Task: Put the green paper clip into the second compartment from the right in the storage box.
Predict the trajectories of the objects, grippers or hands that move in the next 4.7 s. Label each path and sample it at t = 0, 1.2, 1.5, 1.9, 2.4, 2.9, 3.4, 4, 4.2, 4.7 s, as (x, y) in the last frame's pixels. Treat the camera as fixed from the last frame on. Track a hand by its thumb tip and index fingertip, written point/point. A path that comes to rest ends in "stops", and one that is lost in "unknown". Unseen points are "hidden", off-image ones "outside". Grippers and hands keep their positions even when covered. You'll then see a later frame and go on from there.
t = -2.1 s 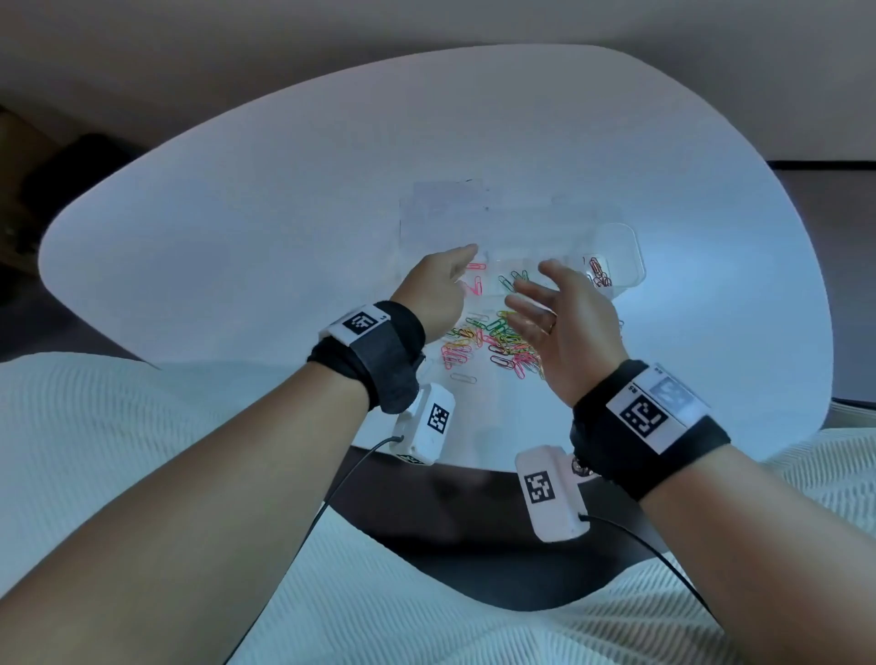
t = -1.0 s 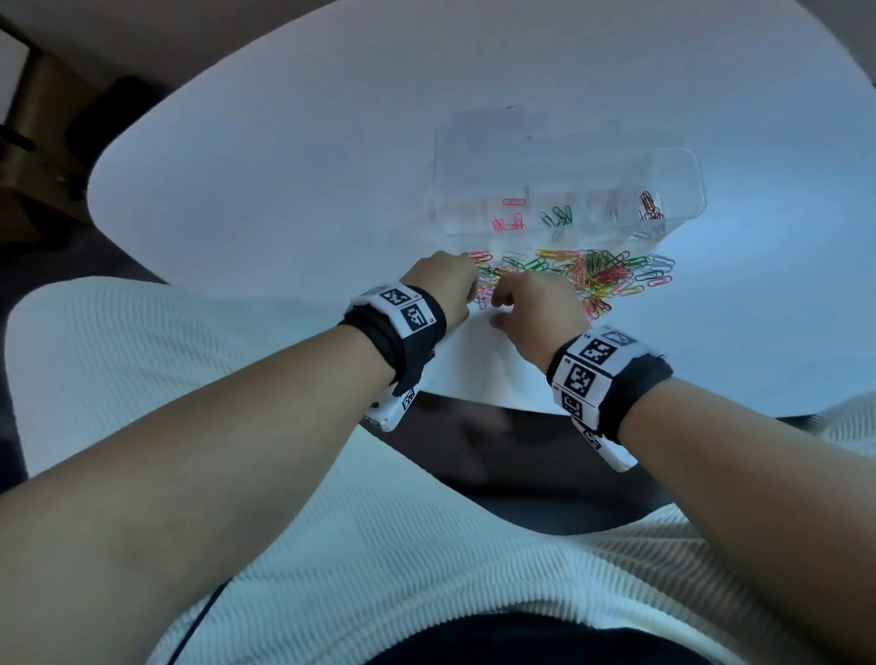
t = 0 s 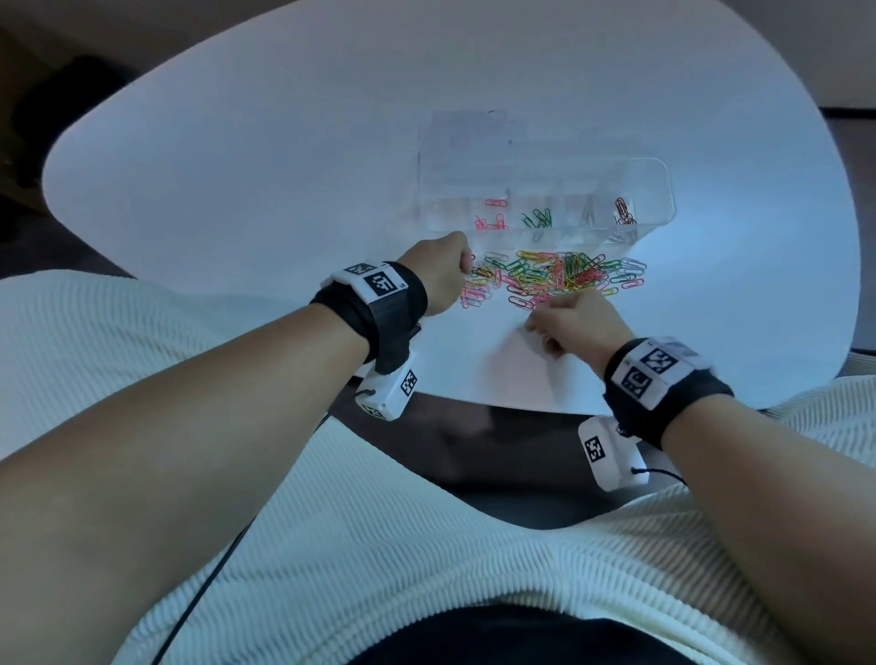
left hand: (447, 270)/(467, 270) (465, 292)/(469, 275) (447, 269)/(449, 282) (442, 259)/(448, 278) (470, 279)/(470, 266) (455, 277)/(457, 278) (494, 254)/(477, 268) (509, 251)/(507, 277) (561, 188)/(563, 207) (583, 185)/(617, 151)
right hand: (536, 321)/(534, 333) (492, 285)/(483, 272) (497, 288)/(492, 277) (494, 300)/(486, 281) (527, 263)/(522, 259) (526, 268)/(525, 272) (534, 282)/(542, 281) (612, 170)/(609, 171) (614, 140)/(607, 169) (690, 230)/(662, 242)

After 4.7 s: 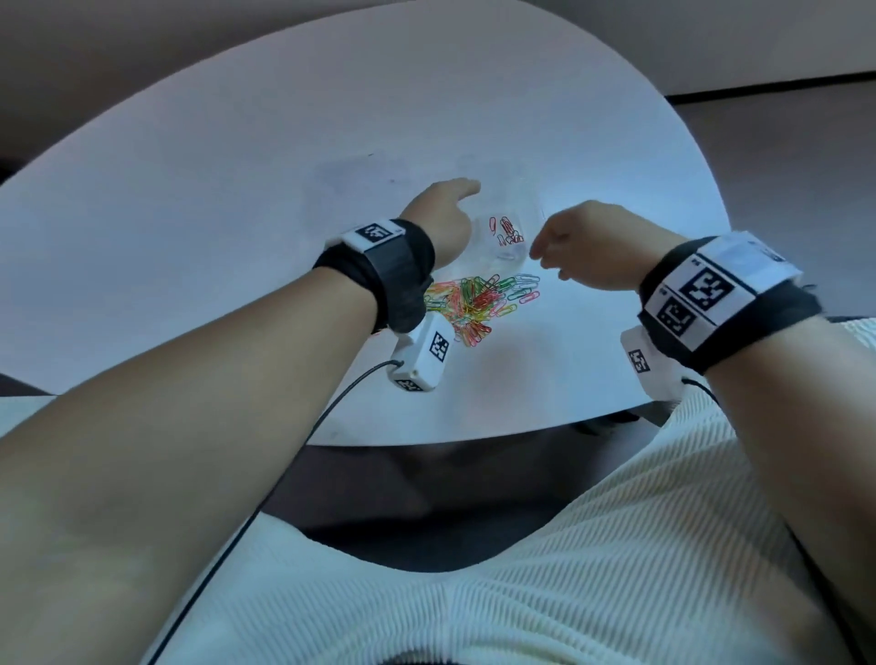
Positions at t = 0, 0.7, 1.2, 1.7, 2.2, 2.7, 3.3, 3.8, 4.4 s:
pink paper clip: hidden (339, 368) (339, 368) (339, 368) (339, 368) (339, 368) (349, 388) hidden hidden
left hand: (447, 218)/(476, 180) (306, 323)/(320, 319) (332, 338)/(324, 330) (335, 348)/(334, 332) (341, 359)/(343, 345) (347, 336)/(353, 354) (375, 364)/(373, 360) (353, 361)/(344, 371) (351, 348)/(343, 334)
right hand: (550, 245)/(532, 259) (524, 274)/(521, 275) (488, 276)/(486, 281) (366, 369)/(353, 358) (409, 383)/(401, 395) (413, 376)/(410, 381) (424, 377)/(415, 372) (479, 333)/(468, 332) (440, 358)/(441, 355)

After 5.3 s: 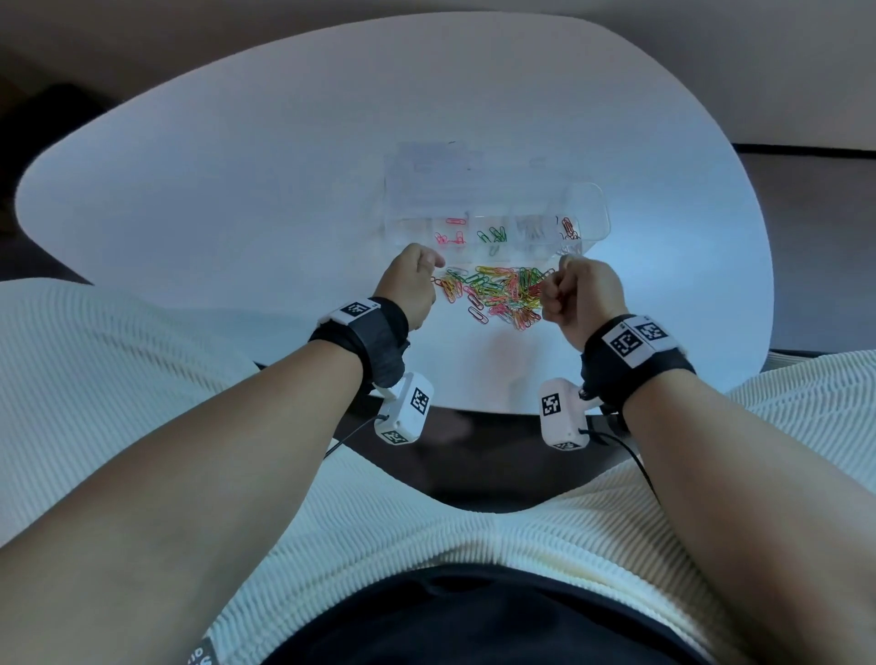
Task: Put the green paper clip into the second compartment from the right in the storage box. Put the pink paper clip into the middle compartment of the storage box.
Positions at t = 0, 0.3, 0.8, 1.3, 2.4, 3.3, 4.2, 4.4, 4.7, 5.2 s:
left hand: (424, 251)/(440, 265) (448, 268)/(462, 281) (453, 273)/(457, 280) (452, 294)/(451, 280) (464, 236)/(450, 242) (424, 210)/(447, 215) (449, 198)/(476, 202) (459, 263)/(482, 271) (495, 328)/(490, 319) (441, 291)/(435, 285)
right hand: (565, 299)/(582, 283) (545, 299)/(540, 309) (522, 324)/(528, 327) (523, 311)/(531, 316) (560, 250)/(581, 263) (452, 191)/(456, 192) (538, 182)/(523, 192) (549, 249)/(540, 253) (569, 306)/(559, 306) (494, 307)/(514, 320)

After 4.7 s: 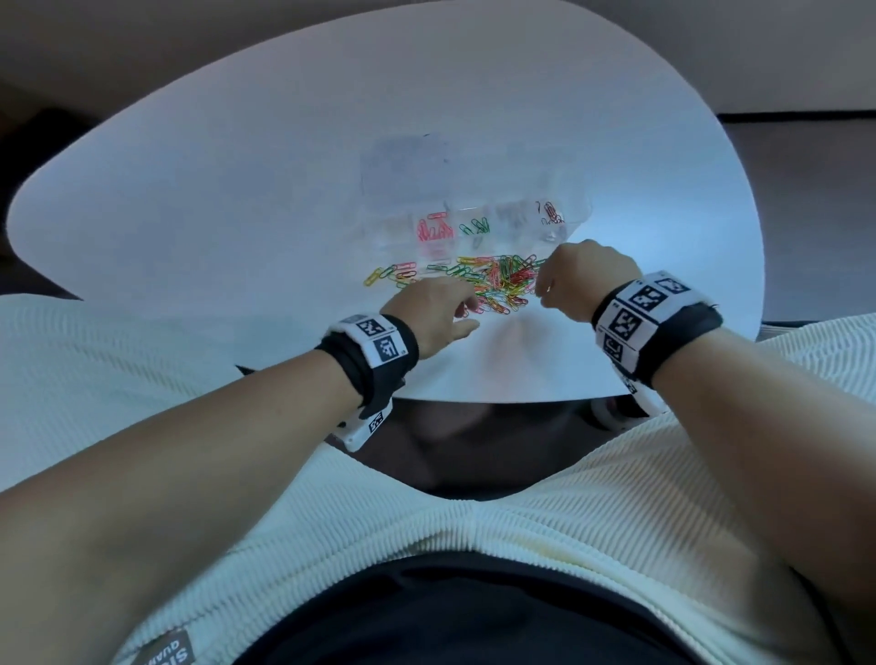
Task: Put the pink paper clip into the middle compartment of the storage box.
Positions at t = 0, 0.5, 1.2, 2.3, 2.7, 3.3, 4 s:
left hand: (476, 319)/(471, 310) (420, 285)/(413, 279) (435, 307)/(451, 292) (449, 312)/(455, 313) (440, 323)/(447, 316) (422, 297)/(433, 292) (470, 270)/(459, 294)
right hand: (550, 291)/(541, 292) (474, 297)/(495, 310) (468, 333)/(475, 337) (520, 295)/(520, 297) (522, 303)/(524, 304) (522, 285)/(534, 298) (482, 287)/(505, 303)

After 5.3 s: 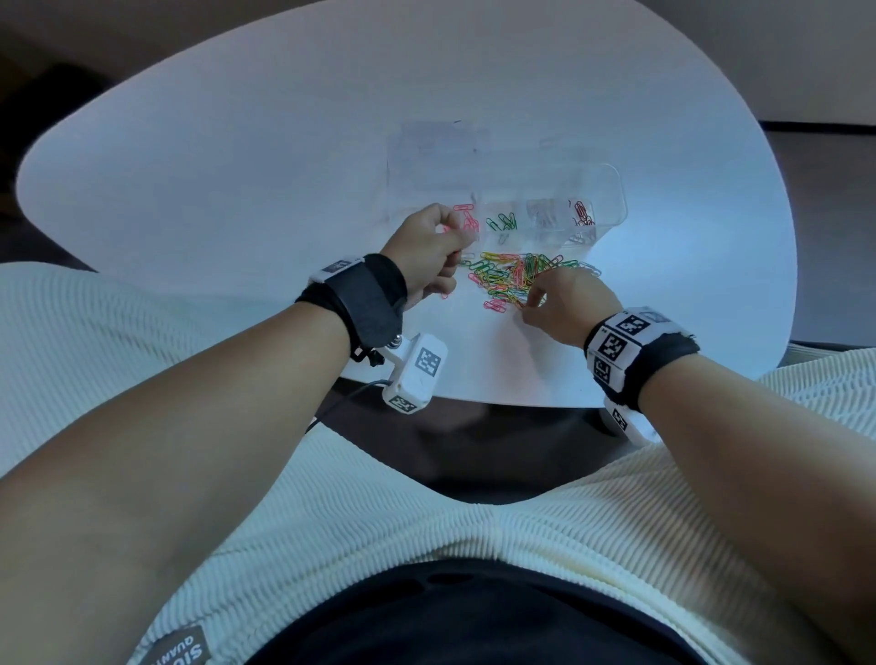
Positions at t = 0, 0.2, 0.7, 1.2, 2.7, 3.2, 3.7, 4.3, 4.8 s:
yellow paper clip: hidden hidden hidden hidden hidden hidden (447, 297) (438, 318) (438, 318)
left hand: (468, 239)/(453, 237) (476, 192)/(471, 206) (543, 150)/(539, 171) (600, 164)/(605, 171) (427, 283)/(436, 266) (472, 310)/(478, 285) (436, 286)/(447, 281) (422, 287)/(441, 276) (435, 305)/(437, 283)
right hand: (526, 309)/(535, 311) (539, 287)/(551, 299) (630, 185)/(656, 173) (658, 106)/(634, 145) (491, 302)/(492, 306) (511, 302)/(504, 301) (543, 282)/(538, 288) (526, 265)/(536, 282) (517, 299)/(515, 302)

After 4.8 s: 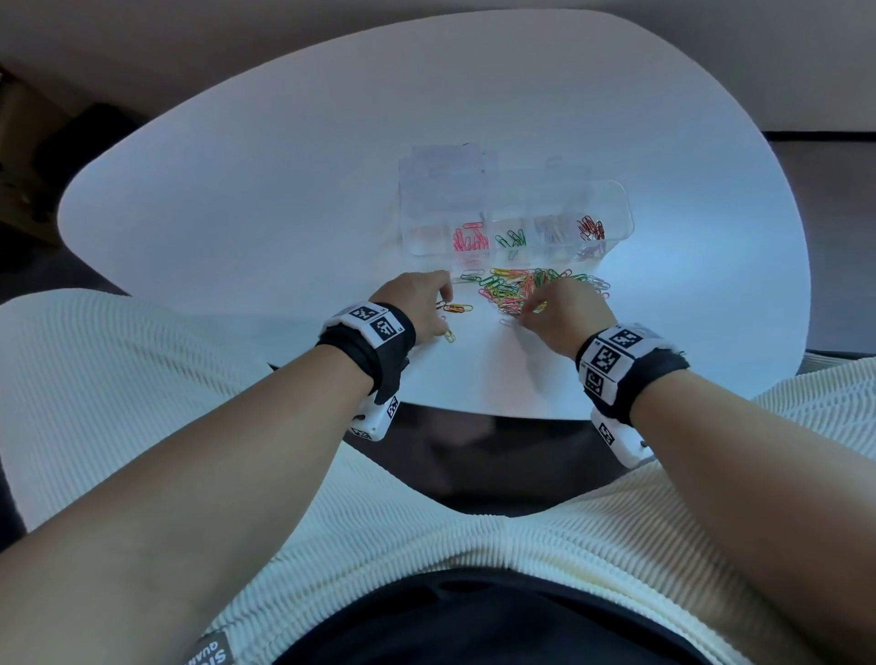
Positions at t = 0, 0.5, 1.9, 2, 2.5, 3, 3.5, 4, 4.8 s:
left hand: (446, 321)/(447, 299) (435, 318)/(448, 315) (448, 306)/(453, 298) (448, 296)/(451, 296) (475, 294)/(483, 291) (472, 305)/(474, 306) (474, 310)/(467, 308) (478, 243)/(473, 254) (447, 213)/(464, 217)
right hand: (525, 314)/(524, 316) (514, 310)/(522, 318) (557, 288)/(574, 288) (557, 287)/(577, 286) (521, 306)/(515, 307) (514, 311)/(516, 312) (519, 291)/(524, 294) (517, 281)/(525, 273) (484, 152)/(481, 184)

